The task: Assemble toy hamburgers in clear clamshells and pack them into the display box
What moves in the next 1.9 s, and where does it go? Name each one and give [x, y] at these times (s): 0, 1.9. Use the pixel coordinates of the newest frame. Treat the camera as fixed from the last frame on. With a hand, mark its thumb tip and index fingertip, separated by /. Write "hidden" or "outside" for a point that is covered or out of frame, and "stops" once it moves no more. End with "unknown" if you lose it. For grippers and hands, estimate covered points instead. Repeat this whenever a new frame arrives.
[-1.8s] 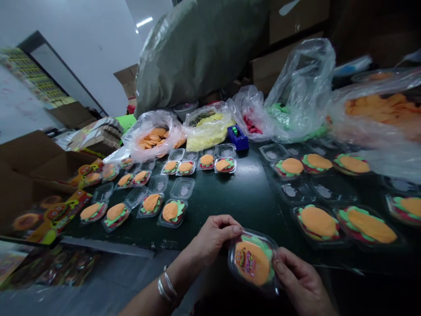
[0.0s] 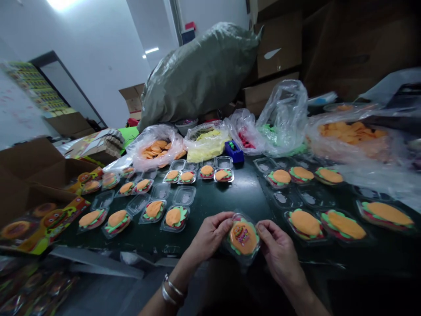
left hand: [236, 220]/[240, 218] [246, 212]/[244, 217]
right hand: [259, 224]/[257, 230] [265, 243]/[274, 260]

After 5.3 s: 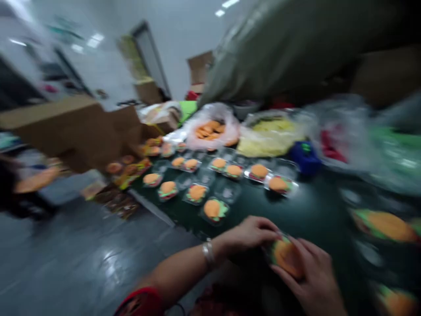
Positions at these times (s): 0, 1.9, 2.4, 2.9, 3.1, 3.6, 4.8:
toy hamburger in clear clamshell: [287, 256] [134, 163] [135, 160] [136, 157] stops
toy hamburger in clear clamshell: [280, 184] [280, 184] [280, 184] [280, 184] [282, 182] [283, 199] [282, 220]
left hand: [288, 239]/[287, 239] [132, 148]/[132, 147] unknown

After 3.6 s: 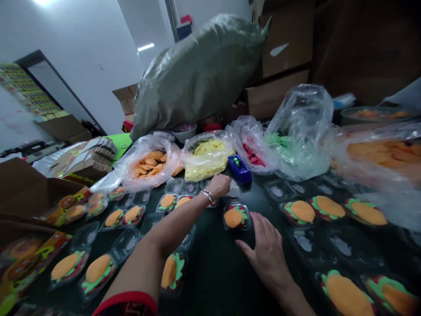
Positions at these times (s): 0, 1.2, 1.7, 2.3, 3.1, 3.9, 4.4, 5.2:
toy hamburger in clear clamshell: [236, 217] [240, 243] [239, 242] [239, 242] [236, 237] [232, 239] [238, 246] [236, 248]
left hand: [232, 188]/[229, 186] [229, 205]/[230, 207] [230, 205]/[230, 206] [227, 205]/[226, 206] [221, 227]/[237, 214] [222, 271]/[245, 252] [229, 261]/[234, 235] [240, 235]/[237, 236]
right hand: [240, 236]/[249, 215] [240, 242]/[241, 240] [237, 247]/[235, 239] [248, 252]/[247, 246] [240, 260]/[252, 223] [238, 258]/[233, 229] [246, 260]/[234, 231] [246, 266]/[244, 240]

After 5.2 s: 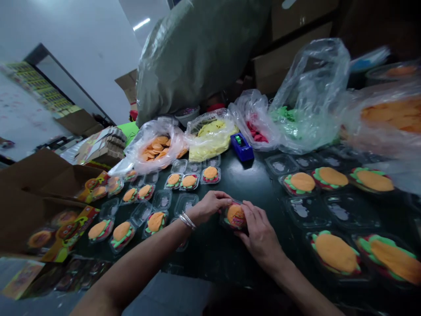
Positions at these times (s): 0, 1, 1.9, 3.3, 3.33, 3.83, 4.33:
toy hamburger in clear clamshell: [236, 216] outside outside [230, 211] [230, 211] [240, 223] [255, 283]
left hand: [236, 203]/[234, 204] [244, 292]/[244, 302] [246, 315]/outside [215, 201]/[216, 200] [216, 201]/[217, 200] [223, 220]/[226, 220] [243, 257]/[248, 257]
right hand: [243, 228]/[240, 207] [278, 312]/outside [246, 308]/outside [244, 206]/[253, 221] [245, 207]/[253, 222] [260, 220]/[267, 237] [275, 271]/[289, 297]

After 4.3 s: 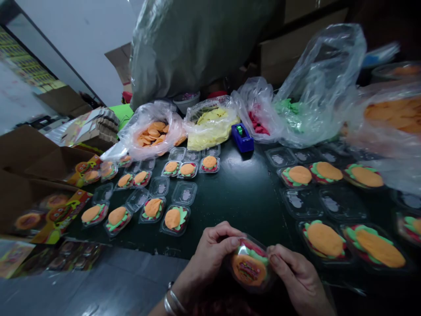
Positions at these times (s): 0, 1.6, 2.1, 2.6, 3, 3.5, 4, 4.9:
toy hamburger in clear clamshell: [250, 265] hidden hidden hidden [216, 224] [234, 239] [232, 238] [263, 230]
right hand: [269, 255]/[280, 277] [238, 132]/[240, 134] [243, 131]/[244, 134] [242, 141]/[243, 143] [234, 204]/[242, 214] [249, 237]/[261, 245] [256, 229]/[259, 236] [283, 230]/[282, 245]

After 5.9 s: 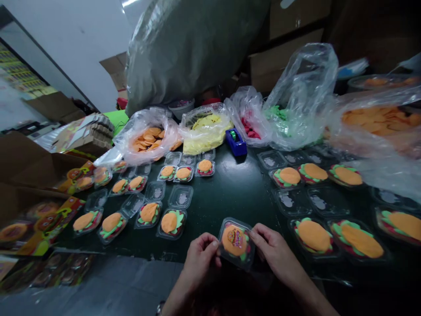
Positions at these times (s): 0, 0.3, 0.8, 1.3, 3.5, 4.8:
toy hamburger in clear clamshell: [236, 241] [232, 247] [234, 246] [231, 247] [100, 241] outside
left hand: [222, 241]/[218, 247] [219, 253]/[217, 260] [218, 255]/[216, 259] [210, 242]/[214, 228] [75, 257]/[94, 233] outside
right hand: [248, 230]/[256, 246] [242, 230]/[243, 237] [247, 243]/[235, 229] [247, 238]/[240, 233] [118, 253]/[93, 235] unknown

